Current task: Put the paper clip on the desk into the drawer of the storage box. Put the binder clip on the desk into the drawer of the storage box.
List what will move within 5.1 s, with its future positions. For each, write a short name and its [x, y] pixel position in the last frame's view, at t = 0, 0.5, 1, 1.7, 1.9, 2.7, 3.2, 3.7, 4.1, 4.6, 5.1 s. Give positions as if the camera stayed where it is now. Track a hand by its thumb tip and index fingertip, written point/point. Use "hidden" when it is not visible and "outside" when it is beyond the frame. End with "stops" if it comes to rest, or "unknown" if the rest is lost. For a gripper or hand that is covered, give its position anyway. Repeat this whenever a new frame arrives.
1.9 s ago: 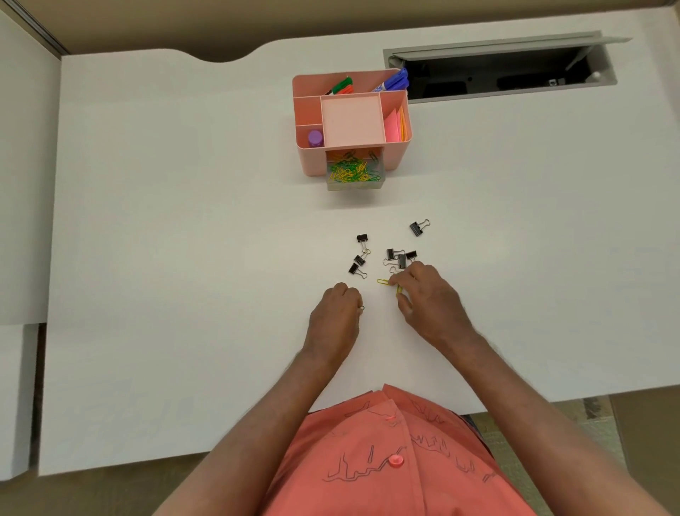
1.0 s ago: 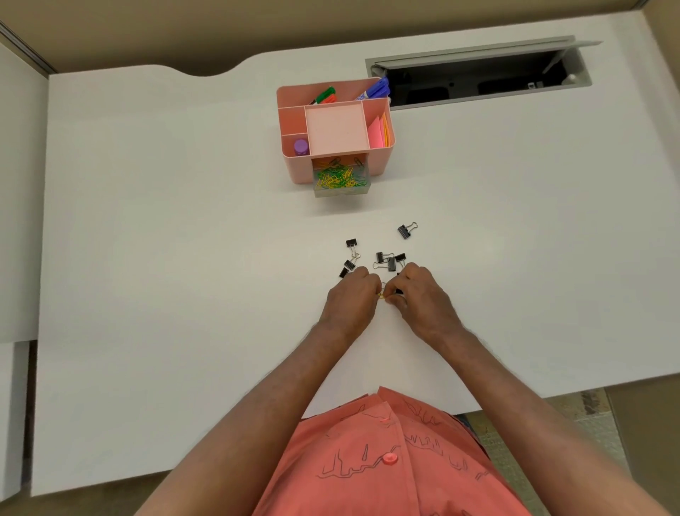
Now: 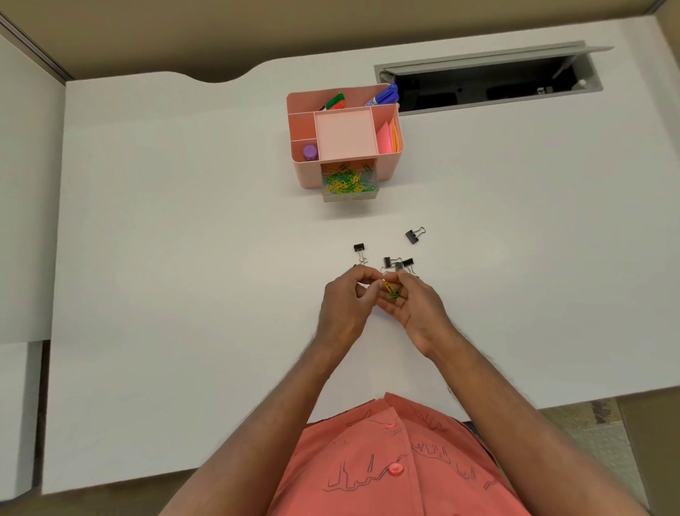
clear drawer with colored paper clips: [350, 183] [350, 183] [350, 183] [350, 183] [350, 183] [349, 178] [347, 166] stops
clear plastic drawer: hidden hidden hidden hidden hidden hidden [341, 173] [346, 183] [349, 191] stops
yellow paper clip: [387, 304] [389, 303] [395, 277] hidden hidden hidden hidden hidden hidden hidden hidden
bunch of yellow and green paper clips: [391, 289] [424, 288] [407, 287] [376, 169] hidden hidden hidden hidden hidden hidden hidden
large black binder clip: [412, 236] [412, 236] [412, 236] [412, 236] [412, 236] [412, 236] [412, 236] [412, 236] [412, 236] [420, 254] [428, 270]
left hand: [379, 284]/[384, 282] [381, 297]/[380, 299] [392, 278]/[391, 280] [311, 163]/[311, 163] [305, 156]/[295, 154] [306, 156]/[290, 147] [306, 153]/[290, 142] [306, 152]/[289, 144] [307, 151]/[290, 149] [357, 266]/[348, 242] [354, 277]/[354, 275]
right hand: [398, 276]/[383, 279] [429, 273]/[416, 277] [411, 273]/[397, 275] [370, 173]/[362, 161] [359, 168]/[343, 164] [364, 191]/[360, 188] [349, 192]/[349, 168] [354, 211]/[353, 183] [357, 227]/[354, 195] [418, 258]/[407, 237] [423, 275]/[417, 264]

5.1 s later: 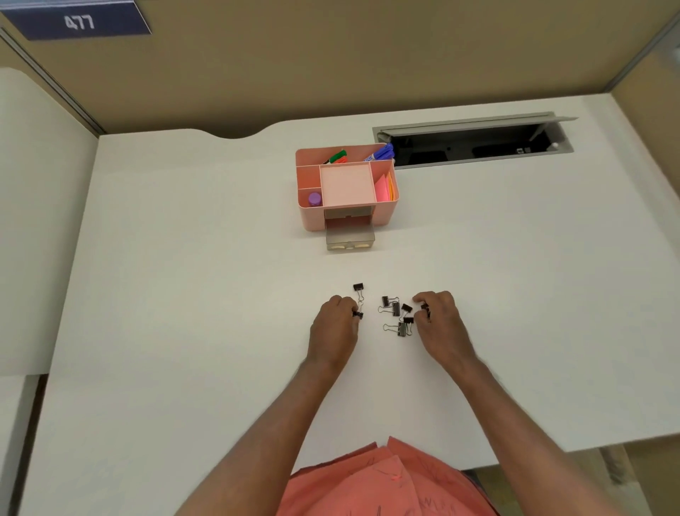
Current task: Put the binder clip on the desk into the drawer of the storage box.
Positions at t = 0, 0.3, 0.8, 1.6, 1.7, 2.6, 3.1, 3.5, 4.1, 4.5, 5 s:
small black binder clip: [358, 288] [358, 288] [358, 288] [358, 288] [358, 288] [358, 288] [363, 298] [358, 298] [346, 286] [338, 278] [328, 268]
small black binder clip: [358, 315] [365, 323] [371, 333] hidden hidden [351, 234] hidden hidden hidden hidden hidden
large black binder clip: [425, 310] [414, 320] [409, 327] hidden hidden hidden hidden hidden hidden hidden hidden
small black binder clip: [386, 301] [386, 301] [386, 301] [386, 301] [386, 301] [386, 301] [384, 293] [395, 308] [401, 290] [373, 232] [349, 228]
large black binder clip: [395, 309] [395, 309] [395, 309] [395, 309] [395, 309] [395, 309] [395, 309] [395, 309] [377, 311] [369, 307] [343, 263]
small black binder clip: [407, 309] [407, 309] [407, 309] [407, 309] [407, 309] [407, 309] [402, 313] [398, 316] [407, 294] [380, 238] hidden
large black binder clip: [402, 330] [406, 325] [406, 332] [365, 223] [352, 223] hidden hidden hidden hidden hidden hidden
left hand: [353, 315]/[354, 312] [343, 323]/[351, 324] [369, 340]/[370, 322] [345, 332]/[357, 322] [344, 332]/[357, 325] [343, 228]/[350, 225] [361, 303]/[364, 284] [355, 300]/[357, 299] [371, 314]/[370, 306] [360, 311]/[362, 307] [338, 268]/[336, 260]
right hand: [420, 314]/[414, 304] [394, 331]/[412, 318] [402, 340]/[403, 329] [366, 226]/[353, 223] [358, 225]/[345, 225] [399, 269]/[386, 265] [400, 317]/[378, 290] [397, 315]/[388, 311] [400, 298]/[387, 293] [372, 235]/[358, 226] [366, 232]/[351, 226]

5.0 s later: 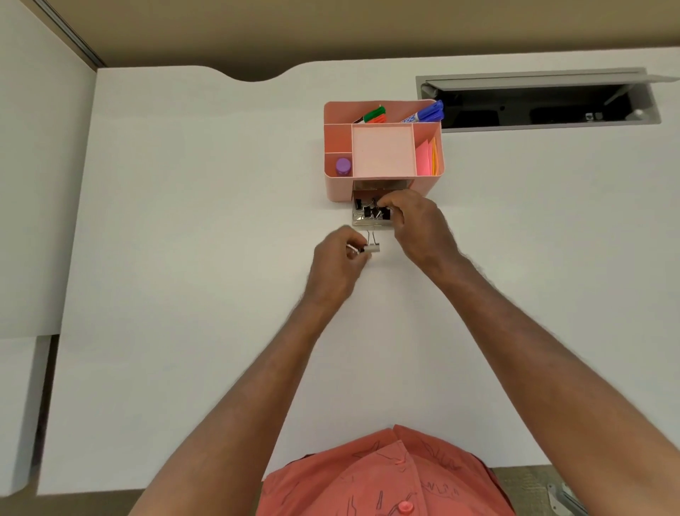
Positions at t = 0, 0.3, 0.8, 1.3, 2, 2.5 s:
clear plastic drawer: [374, 213] [374, 213] [374, 213] [380, 205] [379, 195] [379, 195]
large black binder clip: [372, 247] [376, 204] hidden hidden hidden hidden
left hand: [365, 250]/[364, 242] [365, 208]/[366, 198] [341, 188]/[334, 180] [342, 172]/[328, 161] [338, 173]/[317, 168] [351, 234]/[327, 208]
right hand: [400, 211]/[383, 202] [410, 236]/[398, 230] [402, 234]/[400, 228] [406, 208]/[388, 214] [399, 201]/[394, 199] [405, 238]/[420, 211]

